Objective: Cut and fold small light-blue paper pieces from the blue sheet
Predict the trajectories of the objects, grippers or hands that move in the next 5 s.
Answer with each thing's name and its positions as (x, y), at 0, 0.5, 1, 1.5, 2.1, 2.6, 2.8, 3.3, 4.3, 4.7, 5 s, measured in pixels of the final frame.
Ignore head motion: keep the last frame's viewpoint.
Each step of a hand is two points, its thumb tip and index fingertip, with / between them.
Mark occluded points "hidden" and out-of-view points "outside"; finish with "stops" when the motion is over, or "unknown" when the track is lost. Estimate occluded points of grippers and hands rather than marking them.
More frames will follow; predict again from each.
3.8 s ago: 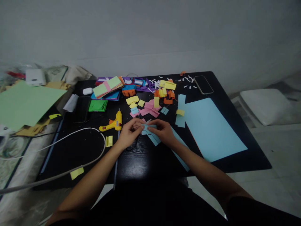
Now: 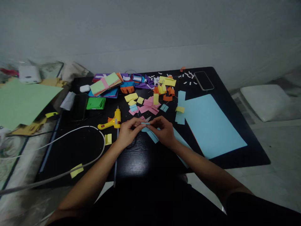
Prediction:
right hand: (146, 126)/(151, 124) (146, 124)/(146, 124) (147, 124)/(147, 125) (147, 124)/(147, 124) (146, 124)/(147, 124) (147, 123)/(148, 123) (147, 124)/(147, 123) (148, 123)/(149, 119) (147, 124)/(147, 121) stops

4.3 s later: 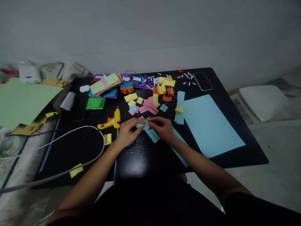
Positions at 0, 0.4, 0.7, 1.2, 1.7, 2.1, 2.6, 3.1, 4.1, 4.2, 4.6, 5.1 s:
left hand: (143, 126)/(146, 124) (144, 125)/(146, 123) (143, 124)/(145, 122) (142, 124)/(143, 118) (142, 124)/(144, 122) (143, 126)/(147, 124) (144, 126)/(147, 124) (144, 126)/(148, 124) (143, 123)/(143, 121) stops

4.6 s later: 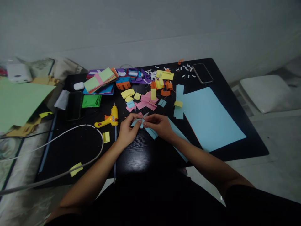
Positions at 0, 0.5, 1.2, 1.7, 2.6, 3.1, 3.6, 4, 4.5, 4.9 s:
small light-blue paper piece: (139, 122) (140, 122) (140, 122) (140, 121) (144, 121) (145, 118) stops
left hand: (142, 120)/(142, 118) (142, 120)/(141, 118) (142, 121)/(141, 117) (142, 121)/(141, 116) (146, 125)/(145, 118) (147, 127)/(145, 116) (144, 125)/(144, 117) (147, 127)/(144, 117) stops
right hand: (143, 124)/(144, 120) (142, 124)/(144, 121) (142, 125)/(144, 120) (143, 125)/(144, 120) (144, 121)/(147, 118) (146, 118)/(151, 117) (142, 125)/(145, 120) (146, 122)/(148, 118) (147, 117)/(154, 117) (147, 117)/(153, 116)

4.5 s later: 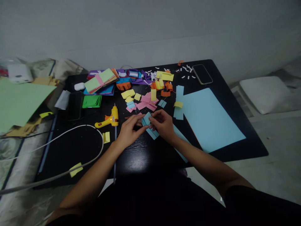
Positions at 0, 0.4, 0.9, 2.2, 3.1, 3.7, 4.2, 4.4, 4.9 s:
left hand: (148, 127)/(146, 116) (148, 127)/(146, 117) (149, 127)/(147, 117) (147, 125)/(143, 115) (144, 123)/(143, 116) (145, 124)/(142, 117) (144, 122)/(140, 116) (144, 122)/(139, 116) (143, 120)/(137, 116)
right hand: (148, 118)/(154, 117) (147, 118)/(153, 117) (149, 119)/(154, 118) (145, 122)/(148, 120) (147, 121)/(148, 120) (147, 121)/(146, 121) (147, 122)/(146, 119) (146, 122)/(146, 120) (146, 123)/(143, 123)

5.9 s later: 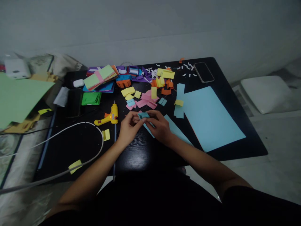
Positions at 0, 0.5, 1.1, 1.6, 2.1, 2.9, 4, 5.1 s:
right hand: (146, 121)/(142, 121) (142, 123)/(148, 111) (144, 122)/(146, 116) stops

